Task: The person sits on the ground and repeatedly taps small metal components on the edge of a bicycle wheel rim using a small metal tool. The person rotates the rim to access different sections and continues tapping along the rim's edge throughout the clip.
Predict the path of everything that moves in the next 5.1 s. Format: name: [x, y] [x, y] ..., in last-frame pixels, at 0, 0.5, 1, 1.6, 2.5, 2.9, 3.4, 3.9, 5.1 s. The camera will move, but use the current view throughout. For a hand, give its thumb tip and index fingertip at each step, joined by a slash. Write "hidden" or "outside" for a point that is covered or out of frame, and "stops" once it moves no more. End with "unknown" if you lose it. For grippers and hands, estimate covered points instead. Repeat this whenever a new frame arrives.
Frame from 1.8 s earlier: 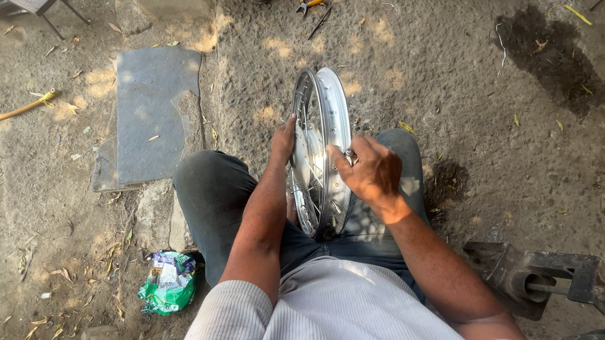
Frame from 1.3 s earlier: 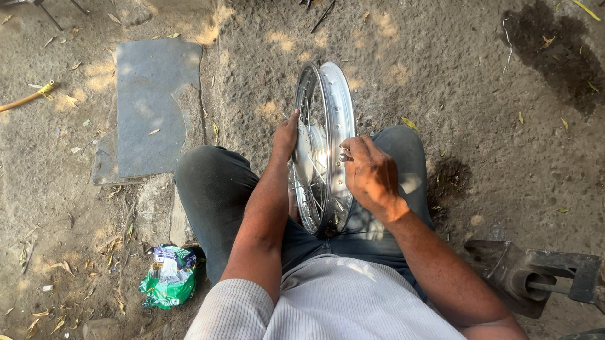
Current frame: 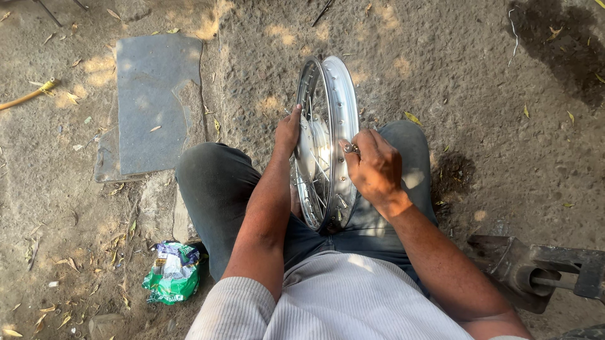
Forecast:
silver spoked wheel rim: [326, 144] [325, 144] [323, 143] [323, 142] [318, 144] [320, 145] [315, 139] [303, 145] [342, 122]
small metal spoke wrench: [351, 148] [351, 151] [345, 143] [343, 142] [345, 143] [349, 141] [383, 312] hidden [410, 167]
left hand: [297, 107]/[301, 124] [296, 107]/[301, 125] [294, 107]/[297, 120] [293, 106]/[296, 121] [291, 107]/[292, 120] [291, 107]/[294, 121] [295, 112]/[291, 109] [288, 108]/[289, 115] [350, 112]/[347, 110]
right hand: [352, 144]/[355, 150] [339, 144]/[350, 134] [349, 142]/[347, 126] [347, 141]/[344, 136] [341, 136]/[343, 130] [351, 140]/[347, 128] [396, 203]/[393, 191] [472, 251]/[472, 238] [407, 162]/[410, 162]

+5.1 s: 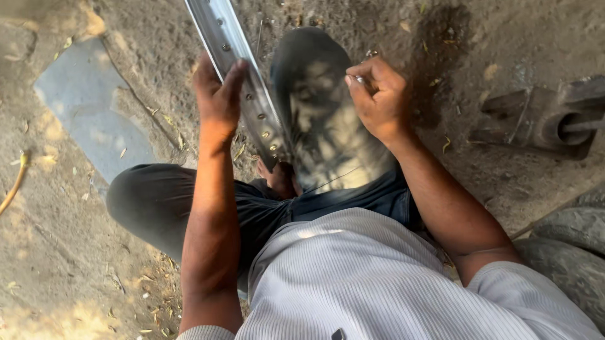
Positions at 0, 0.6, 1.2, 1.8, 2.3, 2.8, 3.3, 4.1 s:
silver spoked wheel rim: [241, 80] [239, 57] [240, 79] [230, 89] [243, 96] [231, 95] [239, 104] [235, 94]
small metal spoke wrench: [358, 79] [406, 84] [312, 80] [276, 118] [300, 123] [291, 123] [297, 123] [291, 122]
left hand: [241, 63]/[239, 61] [215, 69]/[223, 63] [201, 75]/[229, 85] [238, 86]/[241, 69] [257, 85]/[251, 73] [241, 84]/[237, 80] [232, 93]/[240, 84] [233, 83]/[238, 69]
right hand: [351, 75]/[355, 72] [402, 88]/[404, 85] [298, 85]/[295, 72] [258, 119]/[251, 100] [279, 125]/[278, 116] [274, 129]/[277, 121] [279, 127]/[282, 126] [268, 123]/[272, 125]

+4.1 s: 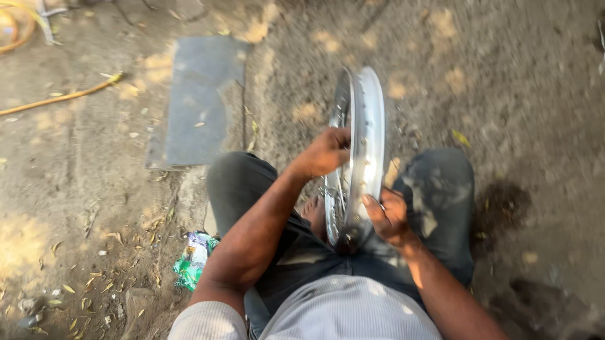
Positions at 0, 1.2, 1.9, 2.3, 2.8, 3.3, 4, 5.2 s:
silver spoked wheel rim: [355, 159] [347, 170] [343, 171] [343, 170] [344, 170] [341, 168] [345, 167] [352, 148]
left hand: [360, 151]/[369, 145] [354, 153]/[361, 144] [352, 154]/[355, 150] [355, 153]/[359, 148] [354, 150]/[356, 146] [349, 156]/[353, 151] [357, 157]/[359, 148] [356, 145]/[358, 142]
right hand: [366, 196]/[364, 197] [361, 198]/[364, 203] [358, 199]/[355, 200] [357, 199]/[354, 201] [359, 200]/[353, 196] [354, 200]/[356, 206] [357, 202]/[355, 203] [356, 195]/[356, 199]

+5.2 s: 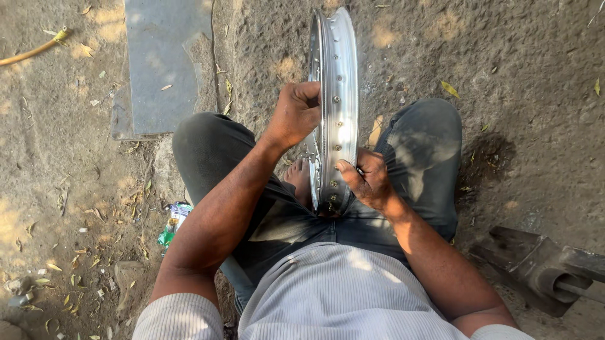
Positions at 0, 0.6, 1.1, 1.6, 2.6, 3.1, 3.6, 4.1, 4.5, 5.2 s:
silver spoked wheel rim: [334, 111] [333, 114] [327, 118] [328, 123] [323, 130] stops
left hand: [338, 107]/[340, 104] [333, 106]/[339, 109] [332, 111]/[337, 114] [333, 107]/[336, 98] [325, 113]/[331, 110] [326, 111]/[335, 105] [333, 114]/[339, 116] [333, 114]/[335, 112] [337, 110]/[332, 111] [332, 117]/[336, 115]

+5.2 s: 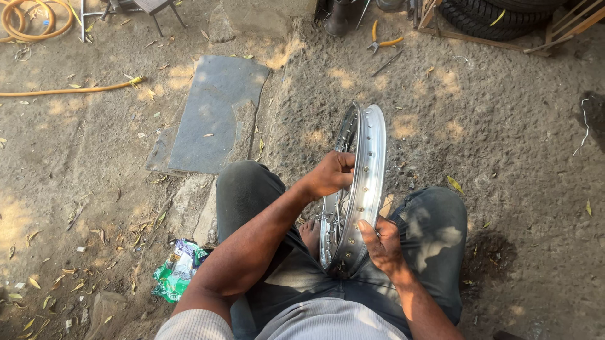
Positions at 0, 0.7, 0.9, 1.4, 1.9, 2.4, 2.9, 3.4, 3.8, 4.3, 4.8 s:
left hand: [362, 180]/[366, 179] [366, 176]/[370, 170] [361, 174]/[359, 179] [365, 173]/[368, 167] [363, 172]/[366, 165] [363, 170]/[367, 168] [365, 171]/[366, 168] [365, 171]/[369, 170] [363, 174]/[368, 173] [366, 170]/[369, 170] [365, 169]/[370, 162]

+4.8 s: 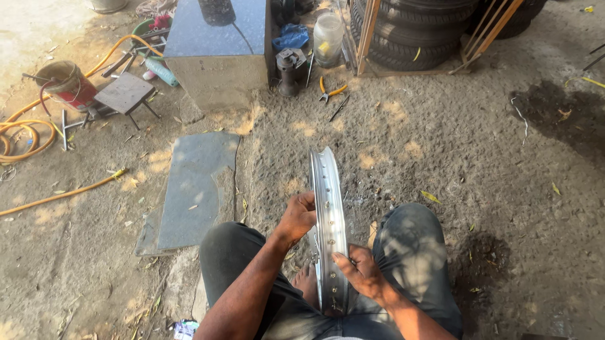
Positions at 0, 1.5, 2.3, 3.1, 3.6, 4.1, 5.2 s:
silver spoked wheel rim: [329, 231] [328, 225] [325, 225] [323, 226] [320, 226] [324, 226] [331, 219]
small metal spoke wrench: [354, 262] [354, 261] [368, 224] [346, 199] [341, 199] [377, 190] hidden
right hand: [335, 255]/[336, 263] [337, 257]/[334, 262] [349, 220]/[356, 217] [330, 208]/[328, 200] [327, 203]/[329, 197] [358, 193]/[358, 192] [429, 263]/[433, 264]

